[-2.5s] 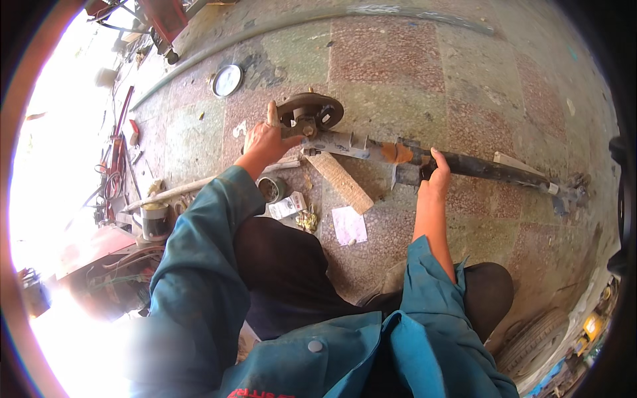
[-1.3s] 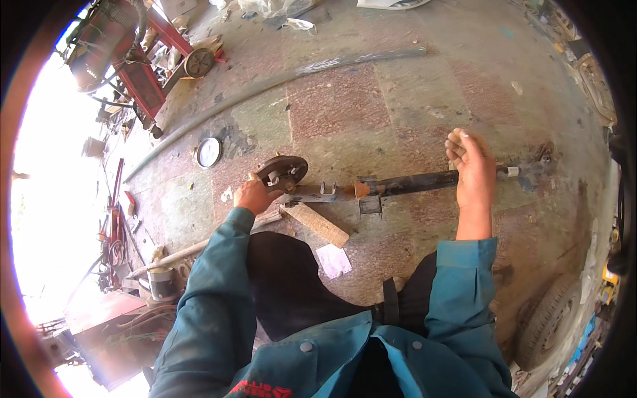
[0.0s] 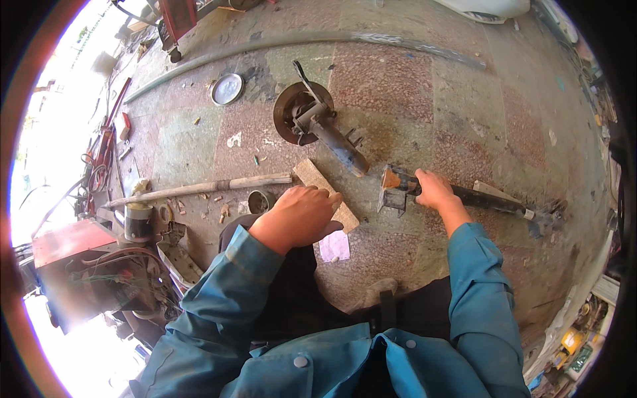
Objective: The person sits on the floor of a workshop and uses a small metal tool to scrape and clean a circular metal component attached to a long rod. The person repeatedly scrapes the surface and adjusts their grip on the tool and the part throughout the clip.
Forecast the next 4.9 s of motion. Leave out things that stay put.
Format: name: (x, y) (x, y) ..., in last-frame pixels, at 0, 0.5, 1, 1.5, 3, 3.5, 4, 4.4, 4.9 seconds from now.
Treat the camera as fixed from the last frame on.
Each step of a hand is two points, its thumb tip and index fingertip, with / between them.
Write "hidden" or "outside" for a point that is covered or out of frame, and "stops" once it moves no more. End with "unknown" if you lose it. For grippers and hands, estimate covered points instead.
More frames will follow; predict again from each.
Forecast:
left hand: (335, 228)/(334, 201) (336, 227)/(331, 199) (299, 222)/(288, 192) (325, 147)/(322, 90) (332, 185)/(331, 139) (331, 185)/(327, 143) (338, 183)/(337, 136) stops
right hand: (420, 197)/(419, 175) (423, 198)/(418, 179) (455, 200)/(458, 188) (455, 193)/(456, 188) (453, 188)/(456, 186) (448, 188)/(453, 187) (452, 190)/(458, 188) stops

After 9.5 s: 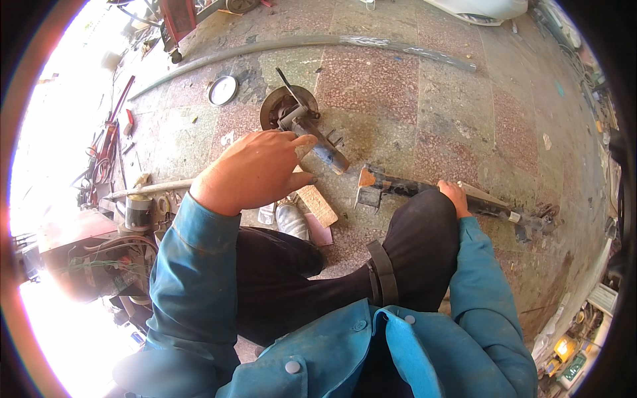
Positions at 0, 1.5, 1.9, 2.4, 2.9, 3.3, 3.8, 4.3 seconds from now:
left hand: (307, 175)/(309, 136) (311, 178)/(312, 137) (309, 176)/(310, 134) (294, 169)/(294, 132) (285, 147)/(280, 112) (275, 150)/(266, 119) (272, 152)/(261, 134) (271, 153)/(266, 126)
right hand: (434, 191)/(441, 188) (434, 191)/(441, 187) (436, 191)/(442, 188) (436, 190)/(442, 189) (440, 193)/(439, 190) (419, 159)/(418, 148) (336, 159)/(344, 132) (331, 167)/(332, 151)

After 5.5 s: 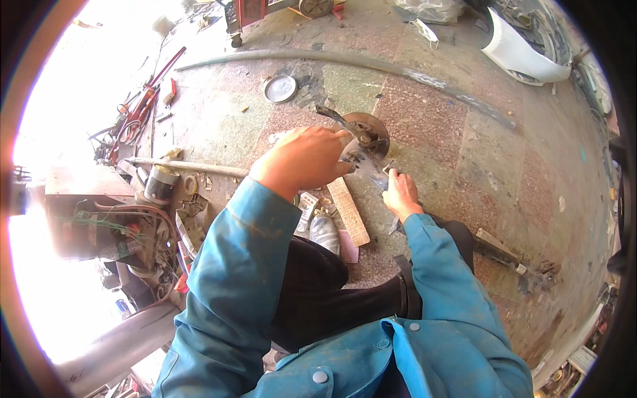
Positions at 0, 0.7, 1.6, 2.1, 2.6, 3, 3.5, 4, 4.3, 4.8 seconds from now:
left hand: (348, 167)/(345, 139) (342, 170)/(341, 138) (355, 170)/(356, 140) (378, 173)/(379, 147) (387, 174)/(388, 151) (378, 174)/(384, 147) (381, 176)/(388, 149) stops
right hand: (390, 189)/(393, 176) (385, 198)/(398, 158) (419, 205)/(420, 188) (437, 228)/(435, 212) (430, 232)/(434, 213) (429, 232)/(433, 214) stops

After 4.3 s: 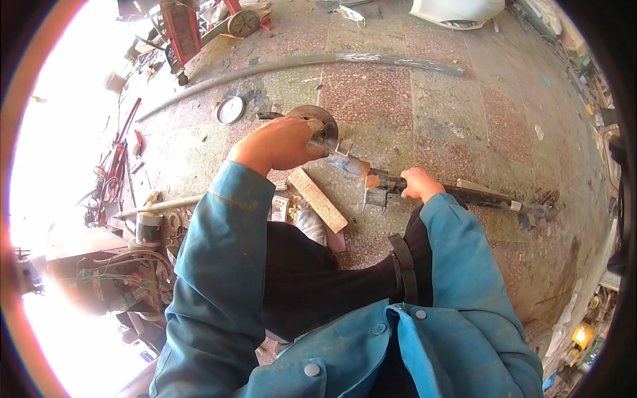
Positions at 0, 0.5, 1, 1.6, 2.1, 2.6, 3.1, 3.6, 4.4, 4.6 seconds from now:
long black axle beam: (462, 195) (462, 195) (461, 195) (462, 194) (451, 192) (386, 184) (446, 193) stops
left hand: (321, 152)/(322, 128) (322, 152)/(323, 128) (324, 152)/(323, 129) (326, 153)/(326, 128) (332, 146)/(323, 130) (323, 145)/(309, 137) (315, 147)/(308, 134) (314, 152)/(309, 131) stops
right hand: (404, 195)/(406, 183) (404, 195)/(406, 183) (404, 196)/(405, 183) (403, 195)/(405, 181) (397, 193)/(395, 173) (390, 191)/(394, 174) (388, 189)/(387, 171) stops

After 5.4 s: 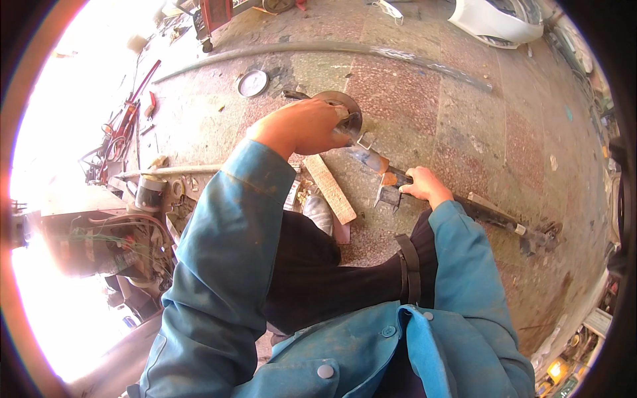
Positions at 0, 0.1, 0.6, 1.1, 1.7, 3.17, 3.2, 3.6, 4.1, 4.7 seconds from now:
brake disc hub with stub tube: (348, 129) (348, 129) (348, 129) (348, 129) (348, 129) (348, 129) (348, 129) (348, 129) (342, 118) (341, 115)
left hand: (345, 142)/(349, 116) (344, 142)/(348, 116) (331, 141)/(328, 119) (296, 153)/(287, 125) (264, 177)/(255, 145) (262, 192)/(249, 159) (266, 189)/(254, 157) (324, 135)/(321, 111) (315, 126)/(311, 100) (323, 126)/(320, 105)
right hand: (401, 191)/(409, 178) (402, 191)/(409, 177) (401, 192)/(409, 178) (348, 199)/(345, 185) (336, 207)/(330, 174) (329, 197)/(332, 178) (326, 195)/(333, 180) (378, 163)/(381, 170) (399, 188)/(412, 201) (397, 187)/(402, 204)

